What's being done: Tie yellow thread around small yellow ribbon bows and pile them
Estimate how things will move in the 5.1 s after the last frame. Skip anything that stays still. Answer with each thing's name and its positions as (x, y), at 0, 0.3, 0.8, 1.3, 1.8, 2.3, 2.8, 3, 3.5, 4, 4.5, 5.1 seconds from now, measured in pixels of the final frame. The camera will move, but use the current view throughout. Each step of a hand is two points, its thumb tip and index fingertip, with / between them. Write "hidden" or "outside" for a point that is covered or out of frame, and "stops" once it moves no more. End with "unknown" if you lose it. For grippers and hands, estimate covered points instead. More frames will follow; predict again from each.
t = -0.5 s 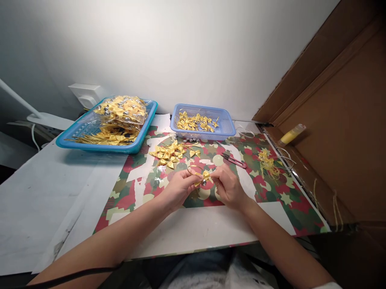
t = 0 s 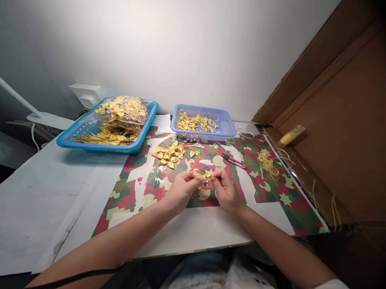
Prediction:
yellow ribbon bow with silver bell: (207, 177) (207, 177) (204, 174) (204, 175) (201, 177) (203, 178) (199, 169) (198, 169) (195, 168) (197, 170) (200, 171) (201, 170)
needle with yellow thread: (212, 176) (211, 177) (209, 178) (207, 179) (206, 178) (209, 176) (216, 172) (230, 169) (244, 167) (246, 169) (218, 177) (209, 176)
left hand: (209, 178)/(199, 182) (209, 179)/(199, 183) (206, 175)/(197, 180) (208, 176)/(196, 181) (202, 176)/(200, 182) (202, 177)/(201, 181) (201, 170)/(194, 175) (200, 169)/(192, 174) (198, 166)/(189, 172) (200, 170)/(191, 175) (204, 170)/(195, 171) (204, 174)/(198, 171)
right hand: (213, 176)/(213, 182) (213, 176)/(213, 183) (211, 175)/(206, 174) (209, 177)/(208, 185) (209, 179)/(203, 173) (210, 176)/(204, 178) (231, 172)/(228, 176) (261, 161)/(259, 165) (301, 158)/(304, 164) (321, 160)/(322, 169) (231, 172)/(223, 178) (215, 174)/(209, 178)

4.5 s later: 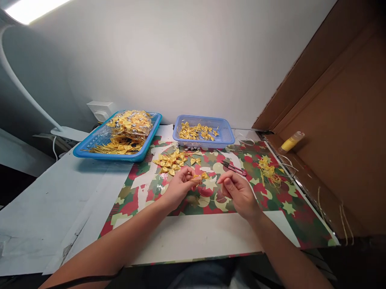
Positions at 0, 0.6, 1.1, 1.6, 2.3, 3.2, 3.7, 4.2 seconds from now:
needle with yellow thread: (216, 183) (207, 183) hidden hidden hidden hidden hidden hidden
left hand: (203, 177)/(195, 178) (203, 181)/(198, 178) (205, 182)/(200, 182) (202, 183)/(199, 183) (200, 182)/(197, 185) (202, 181)/(199, 184) (200, 181)/(196, 188) (199, 179)/(194, 189)
right hand: (227, 178)/(221, 185) (213, 180)/(208, 185) (208, 184)/(209, 192) stops

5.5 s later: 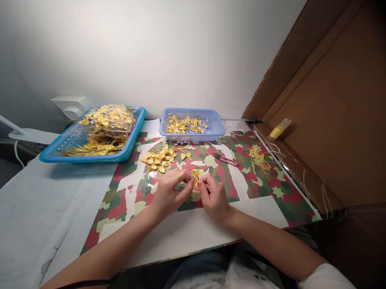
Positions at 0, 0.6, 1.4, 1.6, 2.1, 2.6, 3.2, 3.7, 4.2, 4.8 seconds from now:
right hand: (200, 182)/(200, 189) (199, 183)/(200, 190) (199, 183)/(200, 190) (199, 183)/(200, 191) (197, 185)/(199, 192) (200, 184)/(206, 195) (202, 183)/(208, 194) (203, 184)/(208, 195) (202, 183)/(208, 194) (202, 180)/(204, 190)

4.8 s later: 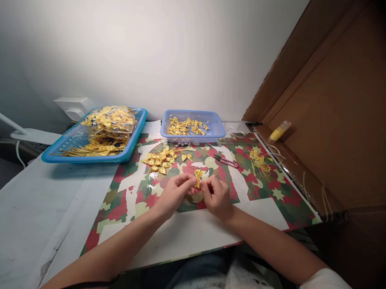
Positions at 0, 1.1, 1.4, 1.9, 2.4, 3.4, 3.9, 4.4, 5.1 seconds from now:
yellow ribbon bow with silver bell: (198, 179) (196, 175) (197, 175) (197, 177) (195, 180) (194, 180) (195, 182) (198, 192) (197, 194)
needle with yellow thread: hidden hidden hidden hidden (197, 176) (218, 169) (227, 157) (219, 167) (222, 166)
left hand: (198, 179)/(196, 186) (196, 176)/(193, 183) (196, 177)/(195, 181) (198, 179)/(196, 183) (193, 180)/(193, 185) (191, 179)/(189, 185) (194, 181)/(190, 187) (200, 187)/(192, 197) (195, 194)/(189, 198)
right hand: (203, 181)/(205, 191) (199, 184)/(199, 194) (199, 183)/(199, 193) (198, 182)/(197, 190) (197, 178)/(195, 180) (247, 152)/(244, 153) (264, 126)/(261, 130) (238, 136)/(239, 140) (253, 126)/(252, 134)

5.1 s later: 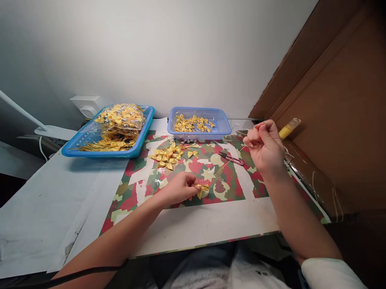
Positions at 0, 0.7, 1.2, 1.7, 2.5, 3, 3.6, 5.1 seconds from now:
yellow ribbon bow with silver bell: (202, 189) (201, 187) (200, 191) (198, 187) (196, 183) (197, 179) (209, 175) (202, 167)
needle with yellow thread: (228, 162) (219, 162) (209, 146) (199, 157) (198, 165) (201, 166) (213, 158) (207, 156)
left hand: (200, 189)/(195, 193) (195, 186)/(193, 185) (200, 155)/(199, 172) (207, 168)/(208, 174) (202, 169)/(206, 181) (202, 170)/(208, 180) (203, 181)/(210, 176) (195, 163)/(199, 159)
right hand: (261, 122)/(259, 131) (249, 127)/(245, 133) (220, 138)/(214, 141) (200, 156)/(196, 157) (201, 167)/(194, 164) (206, 169)/(203, 173) (218, 156)/(221, 160) (216, 153)/(217, 156)

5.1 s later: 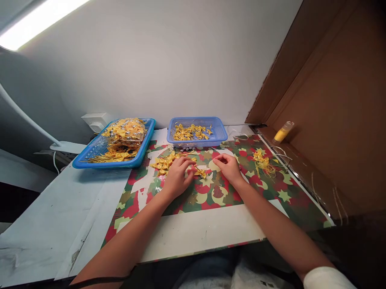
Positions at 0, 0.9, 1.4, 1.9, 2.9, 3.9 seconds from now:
yellow ribbon bow with silver bell: (201, 173) (201, 176) (205, 185) stops
needle with yellow thread: (205, 162) (201, 167) (203, 168) (205, 167) (201, 172) (197, 171)
left hand: (194, 169)/(197, 166) (195, 176)/(196, 179) (202, 178)/(204, 174) (207, 164)/(205, 169) (202, 163)/(200, 171) (194, 157)/(194, 163)
right hand: (213, 159)/(215, 162) (204, 166)/(206, 167) (204, 165)/(204, 166) (205, 166)/(207, 170) (206, 174)/(209, 178) (200, 180)/(202, 183)

